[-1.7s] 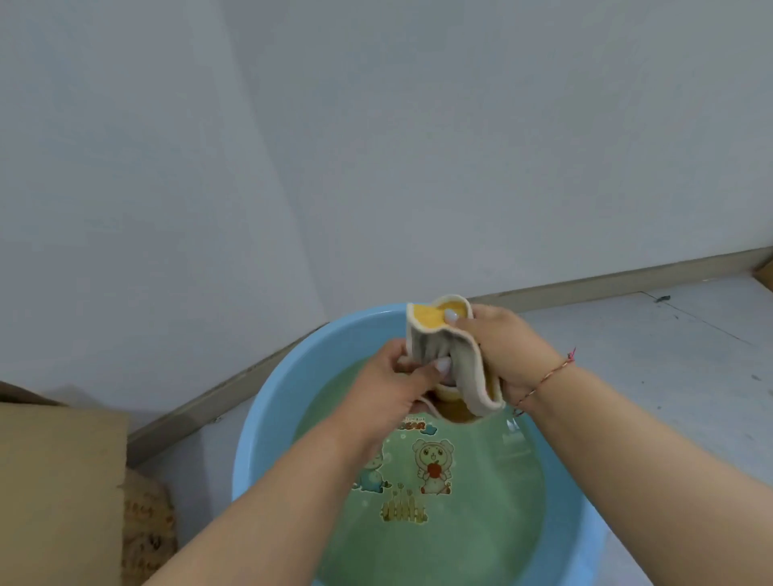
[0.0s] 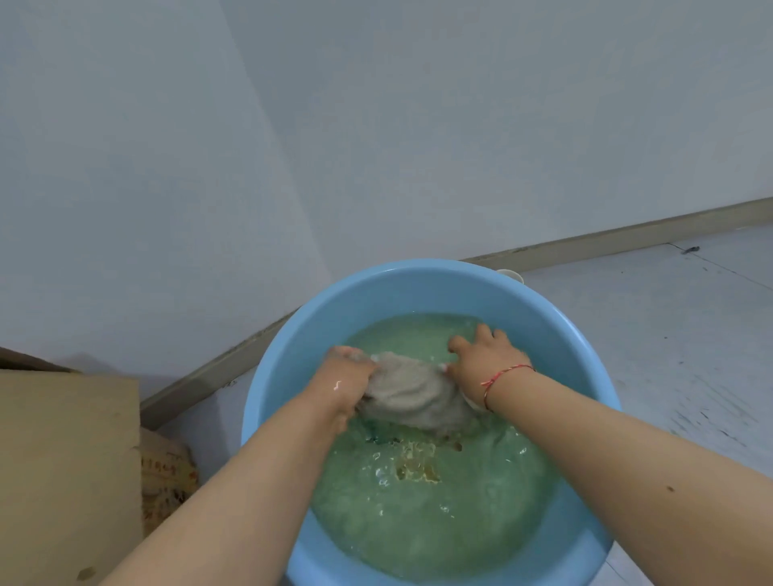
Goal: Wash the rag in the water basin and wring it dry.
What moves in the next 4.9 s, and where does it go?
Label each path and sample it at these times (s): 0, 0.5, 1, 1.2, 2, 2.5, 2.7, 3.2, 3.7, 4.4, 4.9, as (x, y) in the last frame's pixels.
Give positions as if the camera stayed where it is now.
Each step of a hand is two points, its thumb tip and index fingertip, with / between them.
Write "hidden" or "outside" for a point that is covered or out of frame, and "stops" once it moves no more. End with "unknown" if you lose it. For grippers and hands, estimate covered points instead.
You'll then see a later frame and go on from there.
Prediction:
gray and yellow rag: (413, 391) (352, 357) (418, 377) (433, 403) (420, 328) (438, 339) (435, 377) (413, 403) (446, 392) (430, 371) (431, 360)
right hand: (442, 360)/(455, 346) (322, 364)/(343, 365) (439, 329)/(451, 347) (480, 364)/(487, 348) (432, 340)/(432, 309) (431, 362)/(436, 362) (436, 413)/(425, 422) (440, 381)/(427, 375) (425, 424)/(445, 421) (438, 365)/(446, 363) (458, 341)/(452, 330)

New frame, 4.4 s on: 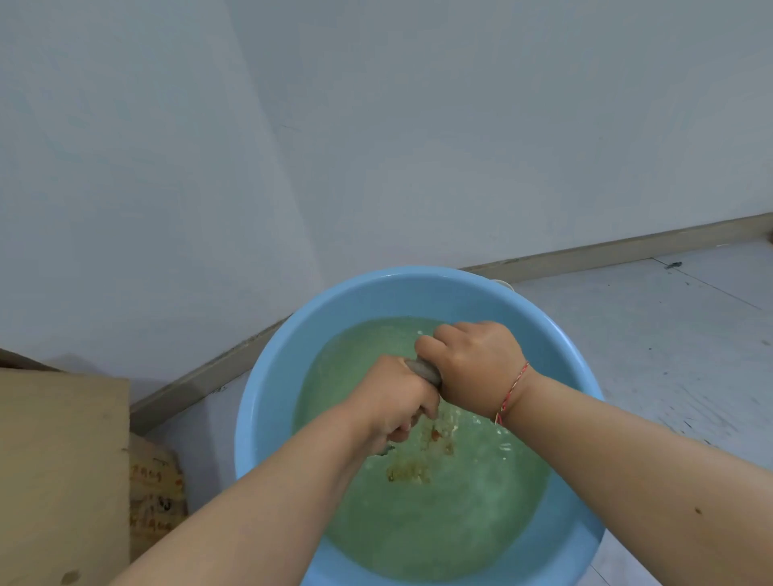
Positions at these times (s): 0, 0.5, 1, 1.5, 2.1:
gray and yellow rag: (424, 372) (426, 361) (418, 348) (419, 257) outside
left hand: (425, 416)/(423, 398) (456, 356)/(448, 358) (410, 331)/(408, 352) (411, 224)/(402, 233) outside
right hand: (432, 367)/(440, 365) (452, 344)/(446, 332) (430, 348)/(434, 341) (426, 275)/(435, 261) outside

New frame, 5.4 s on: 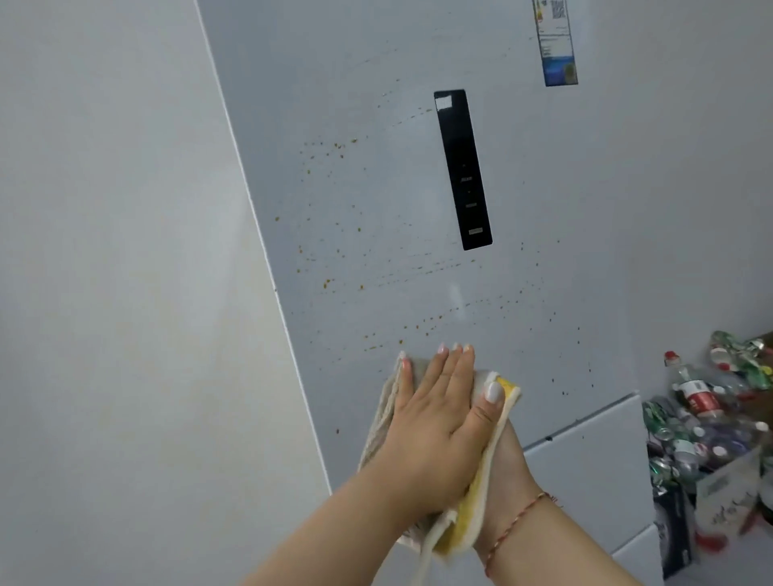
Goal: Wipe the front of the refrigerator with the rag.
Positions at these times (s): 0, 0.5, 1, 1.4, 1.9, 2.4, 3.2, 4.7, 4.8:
gray and yellow rag: hidden hidden (568, 69) (555, 49) (425, 17) (282, 40) (487, 12) (301, 132) (304, 151)

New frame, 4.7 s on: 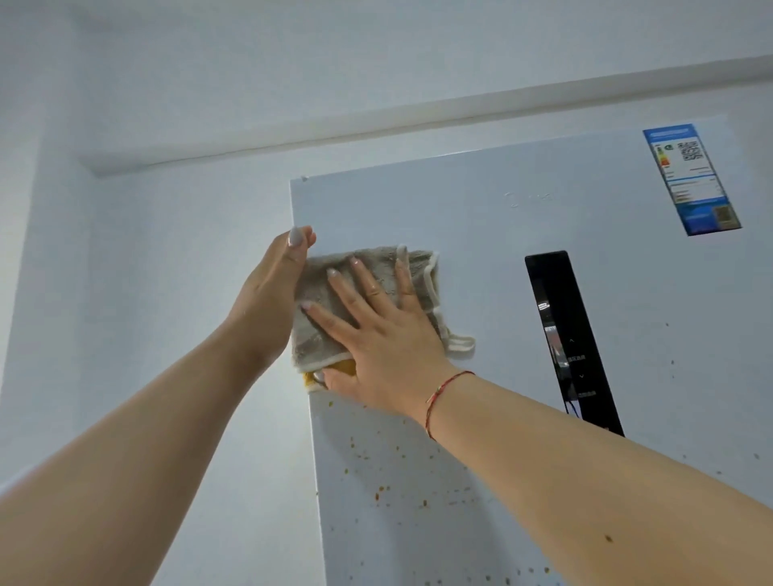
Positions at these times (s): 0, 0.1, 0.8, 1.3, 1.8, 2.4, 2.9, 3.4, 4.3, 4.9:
gray and yellow rag: (365, 312) (366, 330) (696, 268) (534, 358) (362, 373) (419, 492) (678, 362) outside (486, 491) outside
left hand: (298, 222)/(321, 224) (311, 230)/(335, 232) (366, 262)/(370, 246) (362, 253)/(381, 250) (325, 243)/(364, 257) (366, 258)/(388, 262) (406, 298)/(419, 278) (419, 310)/(431, 296) (399, 352)/(424, 374) (428, 437)/(432, 429)
right hand: (317, 369)/(306, 296) (331, 396)/(308, 330) (644, 296)/(659, 237) (460, 377)/(501, 315) (309, 439)/(305, 365) (402, 560)/(370, 493) (624, 402)/(621, 341) (752, 370)/outside (483, 421)/(469, 472) (489, 433)/(415, 461)

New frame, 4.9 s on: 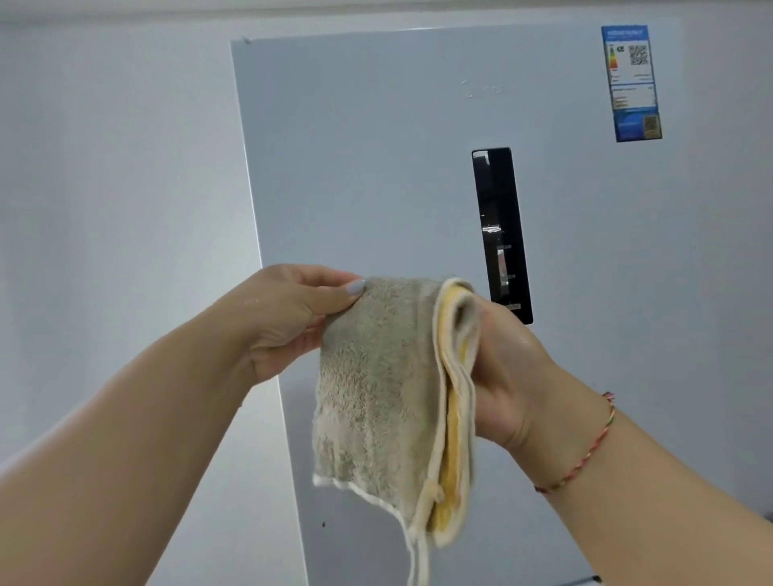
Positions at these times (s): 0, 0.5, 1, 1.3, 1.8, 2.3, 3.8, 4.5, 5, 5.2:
gray and yellow rag: (393, 399) (379, 460) (423, 437) (416, 422) (560, 382) (713, 339) (328, 426) (451, 395) (633, 357) (594, 395)
left hand: (366, 293)/(372, 292) (378, 388)/(363, 387) (370, 370)/(397, 361) (396, 332)/(398, 330) (510, 310)/(527, 298) (533, 360)/(577, 374) (291, 358)/(316, 375) (443, 314)/(441, 287) (464, 301)/(446, 265) (465, 306)/(445, 271)
right hand: (417, 290)/(354, 310) (383, 368)/(425, 360) (403, 368)/(426, 367) (423, 354)/(413, 370) unknown

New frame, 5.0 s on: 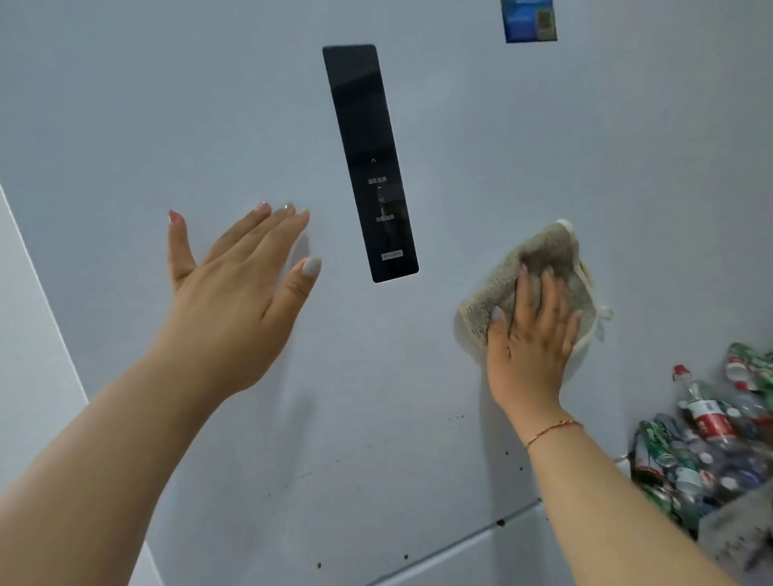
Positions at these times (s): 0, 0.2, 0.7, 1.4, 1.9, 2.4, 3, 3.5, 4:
gray and yellow rag: (531, 300) (492, 345) (412, 411) (583, 263) (608, 395) (528, 460) (241, 522) outside (411, 526)
left hand: (308, 250)/(301, 206) (312, 257)/(302, 215) (356, 265)/(360, 214) (367, 267)/(385, 243) (351, 277)/(363, 257) (231, 309)/(266, 305) outside/(70, 368) (193, 375)/(224, 368) (365, 397)/(367, 389)
right hand: (501, 308)/(526, 265) (451, 351)/(489, 310) (403, 458)/(385, 419) (552, 288)/(568, 237) (585, 398)/(610, 369) (489, 451)/(529, 435) (176, 574)/(183, 508) outside (430, 542)/(396, 549)

